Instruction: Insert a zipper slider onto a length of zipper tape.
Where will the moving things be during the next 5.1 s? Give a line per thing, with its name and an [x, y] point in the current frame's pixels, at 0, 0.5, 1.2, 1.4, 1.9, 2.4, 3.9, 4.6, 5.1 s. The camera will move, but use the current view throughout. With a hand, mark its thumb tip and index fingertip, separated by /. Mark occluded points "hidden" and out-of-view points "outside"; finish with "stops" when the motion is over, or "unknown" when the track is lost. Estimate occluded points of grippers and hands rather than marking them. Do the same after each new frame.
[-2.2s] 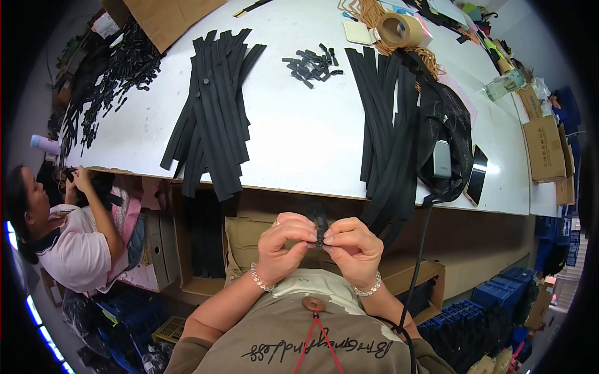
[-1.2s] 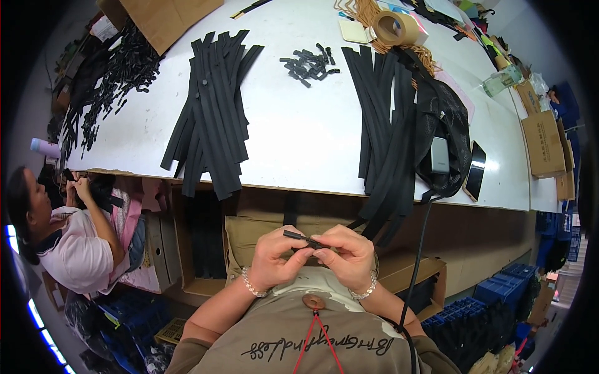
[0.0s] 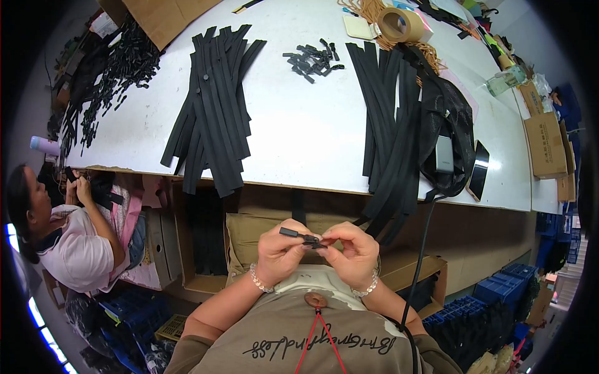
black zipper tape: [299, 209] [307, 214] [306, 215] [305, 216] [306, 211] [298, 212] [306, 211] [313, 219] [312, 219]
black zipper slider: [305, 237] [316, 229] [318, 242] [317, 242] [319, 230] [318, 240] hidden [316, 199] [316, 199]
left hand: [312, 246]/[311, 245] [314, 236]/[312, 233] [310, 251]/[312, 246] [310, 251]/[311, 245] [316, 238]/[311, 233] [317, 250]/[316, 244] [319, 241]/[322, 230] [310, 202]/[311, 199] [309, 200]/[309, 197]
right hand: [322, 247]/[327, 236] [327, 234]/[328, 230] [324, 253]/[328, 246] [324, 253]/[327, 245] [325, 239]/[329, 232] [323, 251]/[330, 242] [331, 237]/[334, 236] [325, 202]/[323, 202] [324, 200]/[323, 200]

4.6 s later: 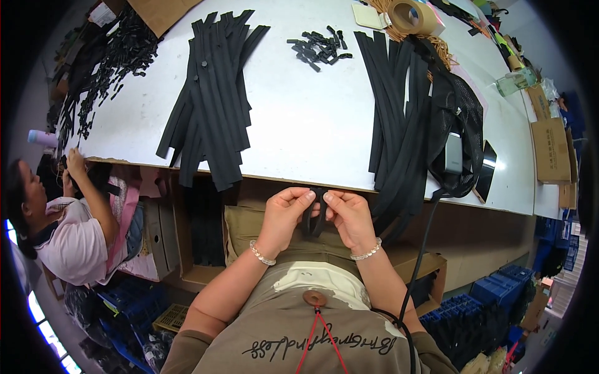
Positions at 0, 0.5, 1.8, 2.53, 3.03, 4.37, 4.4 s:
black zipper tape: [314, 215] [314, 215] [320, 219] [314, 209] [315, 229] [320, 243] [320, 241]
black zipper slider: [318, 194] [318, 194] [325, 214] [320, 196] hidden hidden hidden
left hand: [312, 197]/[313, 194] [311, 195]/[312, 192] [317, 224]/[315, 222] [314, 193]/[317, 192] [318, 212]/[320, 211] [297, 198]/[303, 214] [301, 198]/[309, 214]
right hand: [328, 197]/[325, 197] [327, 195]/[326, 195] [332, 223]/[336, 219] [329, 191]/[328, 192] [326, 219]/[325, 217] [324, 275]/[317, 274] [325, 272]/[317, 271]

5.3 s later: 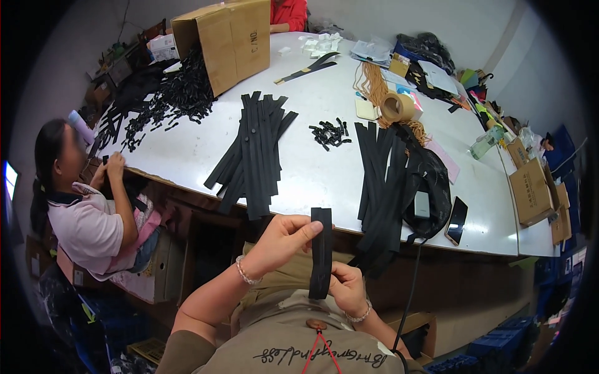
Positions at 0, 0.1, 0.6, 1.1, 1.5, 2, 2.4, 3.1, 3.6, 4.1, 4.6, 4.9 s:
black zipper tape: [321, 255] [323, 250] [330, 249] [324, 251] [331, 261] [328, 257] [342, 246] [337, 240] [329, 232] [324, 215] [336, 226] [330, 242]
black zipper slider: hidden hidden [330, 251] [326, 248] [330, 262] [327, 259] [343, 247] [338, 243] [330, 234] [326, 207] [335, 220] hidden
left hand: [319, 230]/[326, 236] [318, 226]/[331, 236] [335, 260]/[342, 242] [330, 263]/[335, 245] [333, 273]/[343, 259] [326, 268]/[333, 254] [353, 333]/[363, 333] [334, 254]/[337, 244] [328, 243]/[330, 237] [321, 224]/[325, 206] [324, 243]/[331, 226] [327, 245]/[330, 230]
right hand: [324, 276]/[317, 277] [325, 269]/[318, 270] [331, 258]/[324, 258] [348, 248]/[348, 227] [346, 234]/[346, 230] [341, 229]/[341, 226] [362, 212]/[363, 210] [360, 210]/[359, 206] [351, 212]/[346, 210] [341, 226]/[332, 221] [355, 214]/[353, 205] [342, 216]/[344, 219]

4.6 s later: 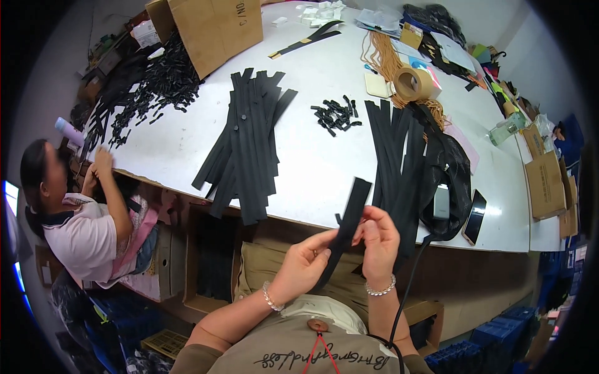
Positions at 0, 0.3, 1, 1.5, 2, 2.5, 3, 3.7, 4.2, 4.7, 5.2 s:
black zipper tape: [344, 234] [337, 255] [326, 265] [322, 272] [324, 269] [322, 268] [323, 259] [329, 253] [329, 255] [332, 268] [329, 266]
black zipper slider: [343, 227] hidden hidden hidden hidden hidden hidden hidden hidden [356, 229] hidden
left hand: [330, 253]/[339, 232] [334, 257]/[337, 240] [329, 230]/[331, 231] [332, 227]/[333, 225] [326, 218]/[332, 219] [328, 234]/[333, 230] [328, 258]/[323, 255] [329, 262]/[319, 258] [330, 272]/[325, 258] [332, 285]/[333, 266] [347, 250]/[345, 239]
right hand: [367, 222]/[364, 209] [351, 225]/[354, 228] [346, 230]/[341, 229] [338, 239]/[336, 240] [341, 233]/[338, 231] [337, 235]/[338, 234] [349, 248]/[347, 237] [330, 267]/[325, 258] [337, 259]/[334, 251] [351, 236]/[351, 231] [348, 247]/[349, 241]

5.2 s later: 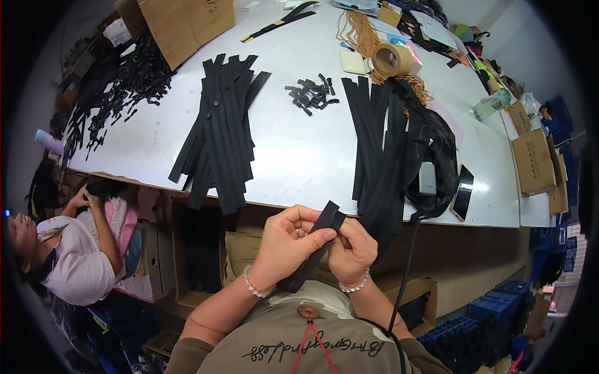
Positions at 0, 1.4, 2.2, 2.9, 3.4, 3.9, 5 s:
black zipper tape: [314, 251] [311, 264] [310, 270] [313, 281] [315, 282] [312, 272] [311, 279]
black zipper slider: hidden [330, 219] [329, 220] [333, 233] [329, 240] [324, 218] [329, 235]
left hand: [331, 232]/[328, 220] [336, 241]/[331, 230] [329, 247]/[328, 233] [331, 268]/[322, 256] [330, 267]/[320, 257] [324, 241]/[320, 230] [321, 246]/[320, 236]
right hand: [332, 229]/[333, 222] [337, 232]/[336, 219] [341, 234]/[335, 218] [329, 252]/[333, 242] [329, 248]/[332, 236] [335, 235]/[330, 220] [333, 240]/[328, 230]

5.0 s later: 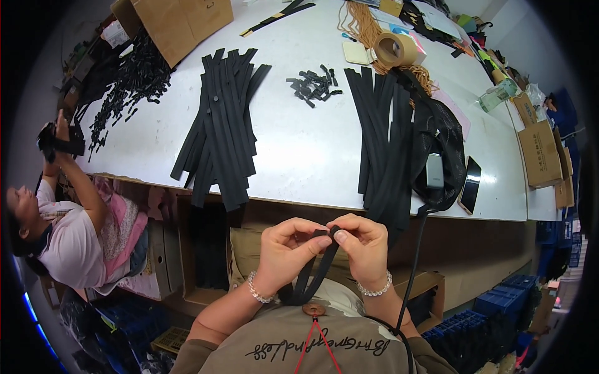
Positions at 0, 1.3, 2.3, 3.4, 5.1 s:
black zipper slider: [333, 230] [331, 235] [330, 239] [330, 245] [323, 243]
left hand: [325, 241]/[324, 231] [322, 245]/[320, 240] [322, 249]/[321, 242] [320, 250]/[318, 244] [323, 253]/[322, 244]
right hand: [337, 235]/[332, 226] [337, 241]/[333, 231] [332, 247]/[333, 235] [332, 251]/[333, 242] [329, 252]/[329, 249]

